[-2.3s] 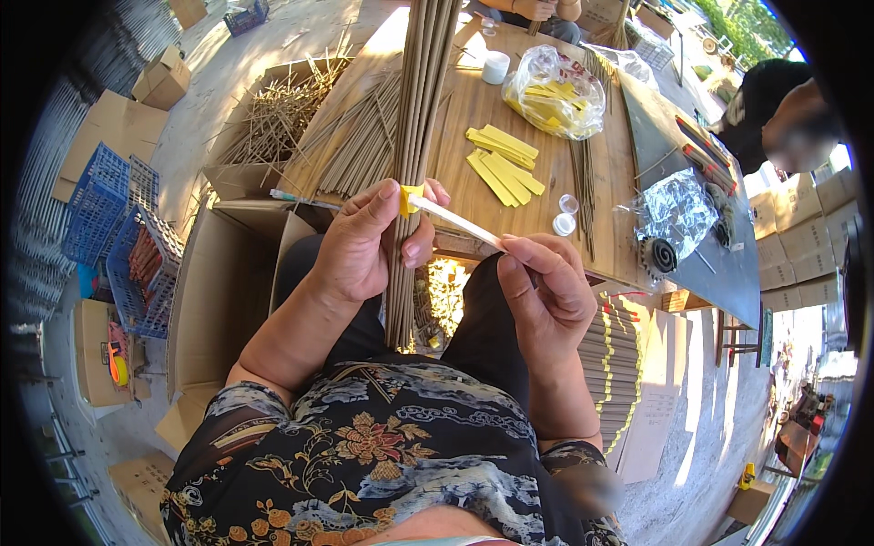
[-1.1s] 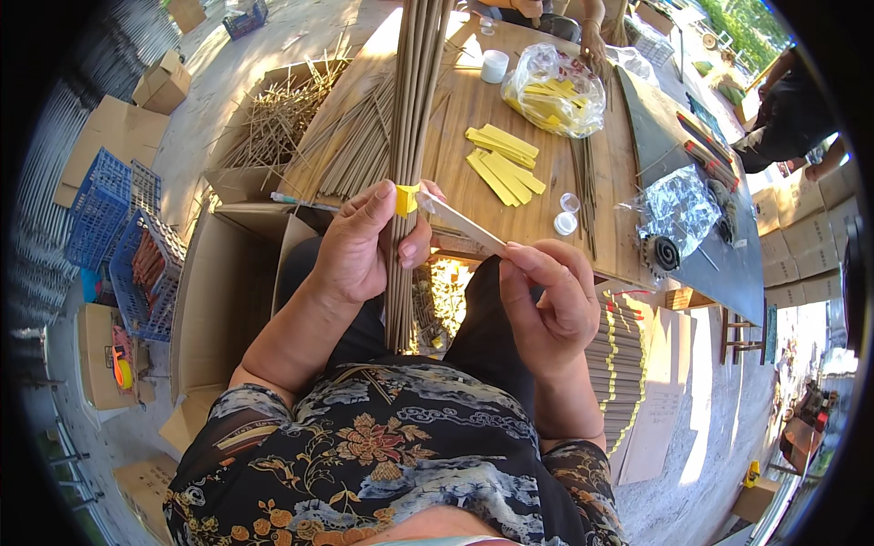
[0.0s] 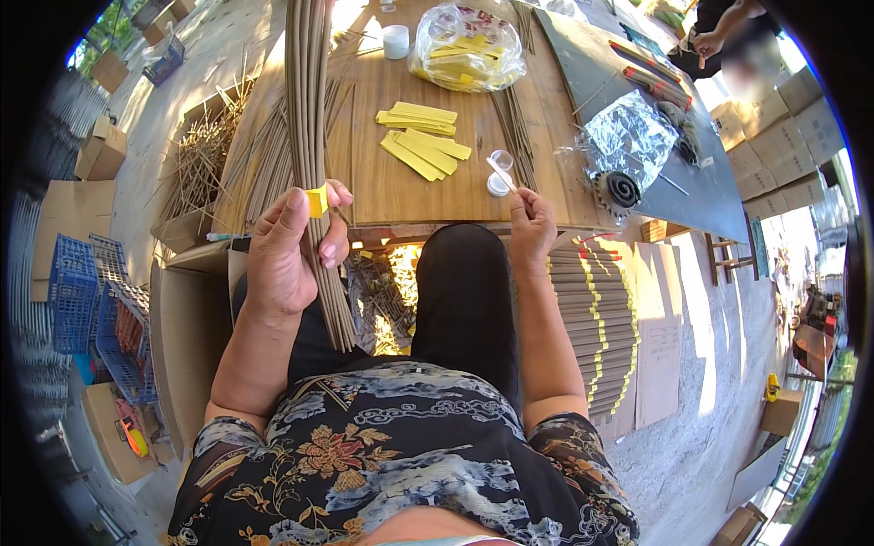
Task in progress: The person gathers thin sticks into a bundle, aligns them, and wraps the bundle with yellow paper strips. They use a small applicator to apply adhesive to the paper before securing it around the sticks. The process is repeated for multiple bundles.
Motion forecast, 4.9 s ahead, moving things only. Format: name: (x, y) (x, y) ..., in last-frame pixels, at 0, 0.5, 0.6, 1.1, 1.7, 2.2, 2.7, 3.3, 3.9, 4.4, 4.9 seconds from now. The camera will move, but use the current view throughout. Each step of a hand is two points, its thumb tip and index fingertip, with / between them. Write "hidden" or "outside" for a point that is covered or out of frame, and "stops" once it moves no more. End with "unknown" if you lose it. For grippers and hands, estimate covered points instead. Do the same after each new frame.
bundle of thin brown sticks: (310, 171) (324, 174) (327, 180) (298, 209) (302, 211) (310, 206) (283, 195) (258, 204) (255, 182) (263, 256) (266, 280)
yellow paper strip: (317, 201) (331, 209) (334, 215) (306, 253) (305, 269) (312, 265) (287, 233) (265, 225) (256, 200) (292, 282) hidden
left hand: (289, 192)/(333, 203) (304, 197)/(348, 205) (308, 208)/(348, 207) (273, 251)/(322, 241) (274, 267)/(331, 249) (280, 245)/(345, 235) (255, 221)/(315, 204) (238, 219)/(283, 216) (240, 202)/(262, 185) (181, 185)/(184, 166) (180, 188)/(208, 154)
right hand: (517, 196)/(518, 193) (493, 189)/(509, 172) (415, 215)/(438, 171) (296, 280)/(293, 230) (310, 287)/(294, 239) (316, 281)/(301, 235) (347, 242)/(334, 200) (423, 203)/(417, 218) (295, 286)/(296, 237) (302, 306)/(312, 234) (265, 301)/(284, 300)

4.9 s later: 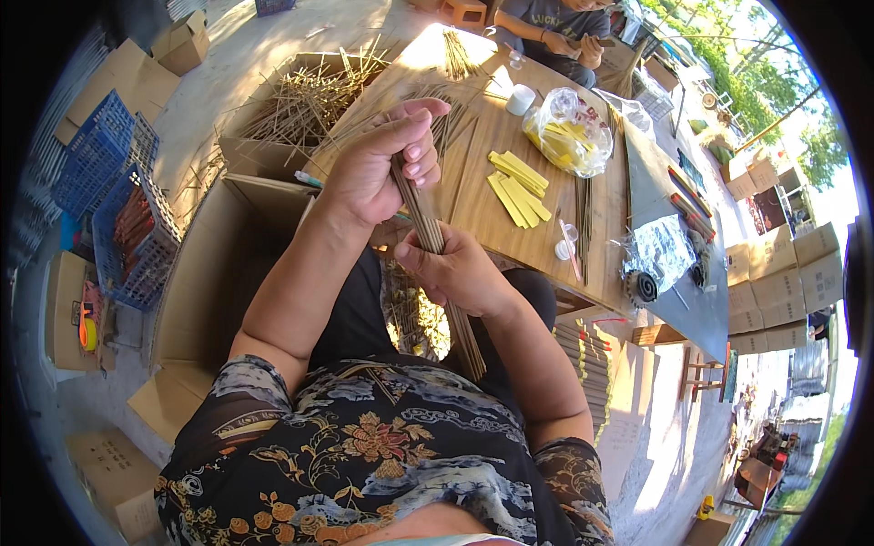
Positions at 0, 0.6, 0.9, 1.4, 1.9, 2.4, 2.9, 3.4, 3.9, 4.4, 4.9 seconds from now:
bundle of thin brown sticks: (429, 232) (430, 229) (433, 228) (438, 226) (426, 217) (425, 222) (430, 214) (422, 211) (425, 211) (421, 204) (414, 177)
left hand: (421, 115)/(446, 109) (419, 104)/(428, 110) (424, 104)/(434, 109) (403, 112)/(437, 90) (424, 114)/(430, 116) (429, 120)/(439, 120) (361, 108)/(412, 98) (425, 122)/(431, 124) (436, 124)/(437, 123) (344, 77)/(369, 70) (462, 160)/(452, 150)
right hand: (400, 250)/(409, 259) (406, 247)/(416, 254) (407, 248)/(421, 239) (411, 230)/(418, 231) (413, 223)/(428, 220) (399, 233)/(408, 224) (407, 216)/(419, 217) (410, 220)/(427, 211) (409, 225)/(423, 216) (408, 219)/(428, 213) (419, 219)/(430, 192)

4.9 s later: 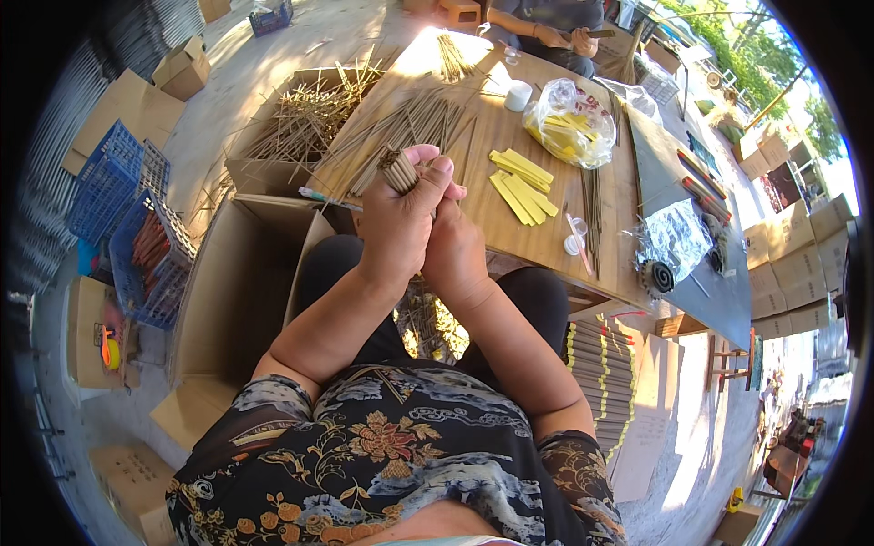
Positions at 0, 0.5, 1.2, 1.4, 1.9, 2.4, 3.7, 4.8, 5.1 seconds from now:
bundle of thin brown sticks: (406, 184) (460, 179) (392, 208) (390, 208) (454, 194) (471, 249) (413, 312) (381, 292) (372, 289)
yellow paper strip: hidden hidden (346, 199) (348, 199) hidden hidden (377, 338) (355, 315) (349, 307)
left hand: (447, 164)/(440, 153) (509, 175)/(489, 120) (467, 228)/(508, 175) (466, 231)/(503, 180) (470, 211)/(485, 163) (568, 193)/(561, 168) (489, 245)/(485, 272) (432, 235)/(431, 260) (421, 235)/(422, 258)
right hand: (416, 225)/(426, 198) (423, 231)/(425, 184) (541, 236)/(540, 222) (539, 240)/(539, 230) (540, 239)/(545, 233) (410, 262)/(413, 256) (505, 240)/(490, 242) (516, 197)/(522, 199) (524, 206)/(526, 206)

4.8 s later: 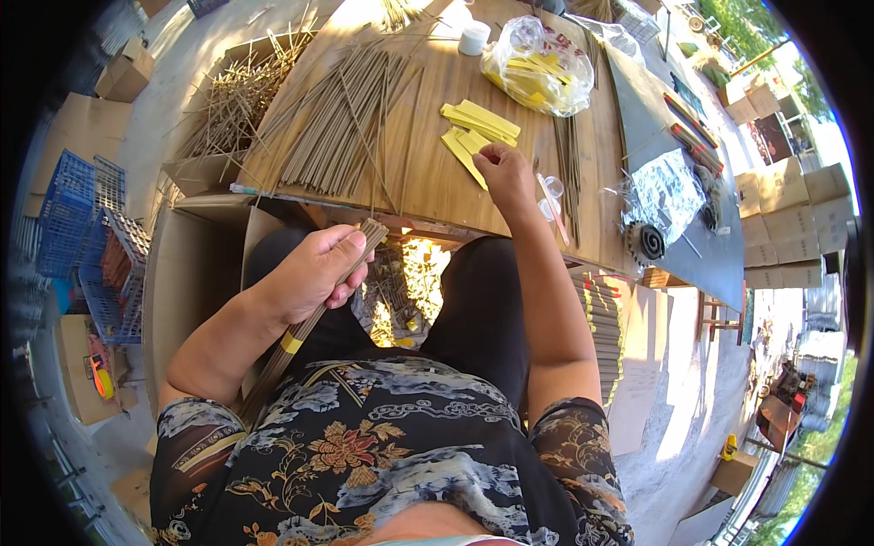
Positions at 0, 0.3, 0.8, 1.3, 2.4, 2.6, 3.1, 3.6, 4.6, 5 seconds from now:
bundle of thin brown sticks: (314, 311) (308, 305) (306, 302) hidden (317, 311) (318, 316) (319, 317) (320, 318) (326, 323) (360, 280)
yellow paper strip: (291, 343) (286, 330) (284, 327) hidden (287, 361) (289, 366) (290, 369) (292, 372) (296, 378) hidden
yellow paper strip: hidden hidden hidden (479, 160) (361, 255) (363, 256) (367, 255) (371, 254) (378, 259) (383, 261)
right hand: (473, 158)/(482, 158) (485, 164)/(489, 163) (484, 157)/(495, 159) (485, 156)/(489, 155) (368, 253)/(373, 265) (369, 256)/(378, 272) (371, 259)/(386, 278) (375, 265)/(395, 277) (381, 276)/(401, 283) (387, 276)/(398, 278)

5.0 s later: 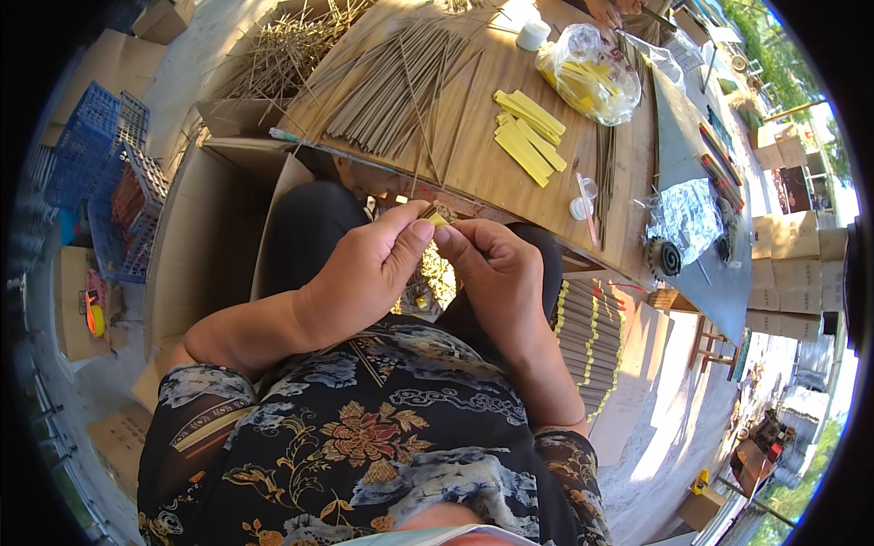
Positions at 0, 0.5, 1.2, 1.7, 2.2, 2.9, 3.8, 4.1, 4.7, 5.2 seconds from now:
bundle of thin brown sticks: (410, 235) (426, 260) (421, 309) (408, 313) (414, 313) (459, 231) (432, 321) (485, 305) (504, 241) (504, 227)
yellow paper strip: hidden hidden hidden hidden hidden hidden hidden hidden (482, 278) (489, 248)
yellow paper strip: (437, 220) (433, 229) (453, 254) (462, 298) (468, 314) (457, 240) (466, 305) (472, 315) (536, 213) (542, 196)
left hand: (425, 227)/(429, 219) (432, 249)/(448, 197) (464, 278)/(459, 227) (450, 276)/(473, 242) (460, 263)/(479, 288) (451, 248)/(449, 223) (457, 281)/(496, 284) (472, 314)/(490, 296) (534, 200)/(538, 198) (542, 184)/(546, 180)
right hand: (441, 235)/(447, 241) (447, 256)/(433, 233) (472, 295)/(464, 280) (472, 303)/(458, 285) (480, 319)/(468, 299) (453, 265)/(464, 258) (471, 319)/(480, 259) (472, 349)/(483, 281) (602, 215)/(609, 190) (593, 220)/(592, 220)

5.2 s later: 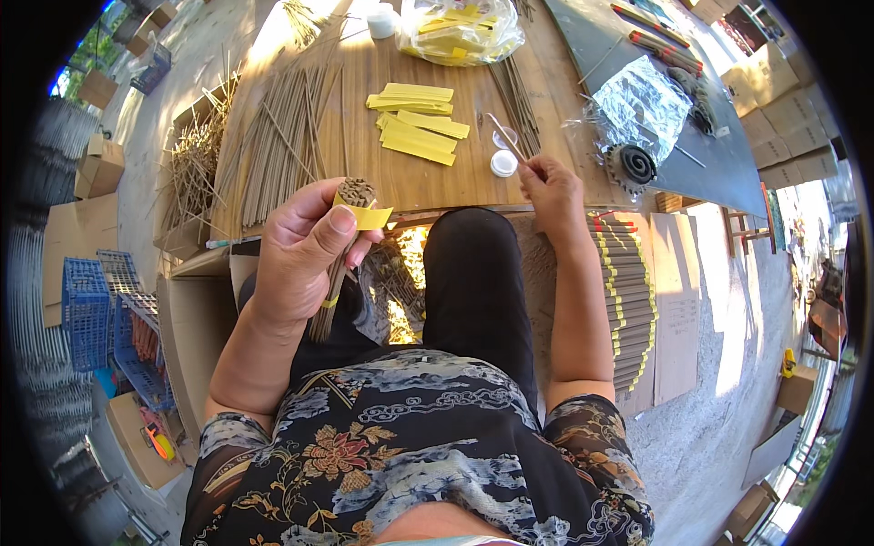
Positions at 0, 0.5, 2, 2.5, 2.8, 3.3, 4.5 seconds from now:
bundle of thin brown sticks: (336, 273) (342, 269) (283, 304) (288, 297) (286, 287) (318, 256) (287, 340)
flat glue applicator stick: (511, 145) (523, 169) (306, 246) (308, 238) (390, 188) (502, 151) (448, 201)
yellow paper strip: (329, 302) hidden (291, 345) (297, 340) (298, 332) (323, 295) (286, 388)
yellow paper strip: (363, 216) (377, 218) (265, 218) (276, 209) (266, 200) (321, 188) (290, 299)
left hand: (342, 212)/(371, 190) (353, 214)/(376, 200) (242, 226)/(276, 196) (248, 216)/(282, 189) (232, 201)/(278, 186) (290, 189)/(325, 165) (246, 290)/(339, 255)
right hand: (520, 170)/(522, 169) (541, 178)/(538, 184) (367, 252)/(362, 250) (373, 247)/(364, 246) (441, 214)/(428, 200) (513, 174)/(515, 163) (314, 324)/(292, 250)

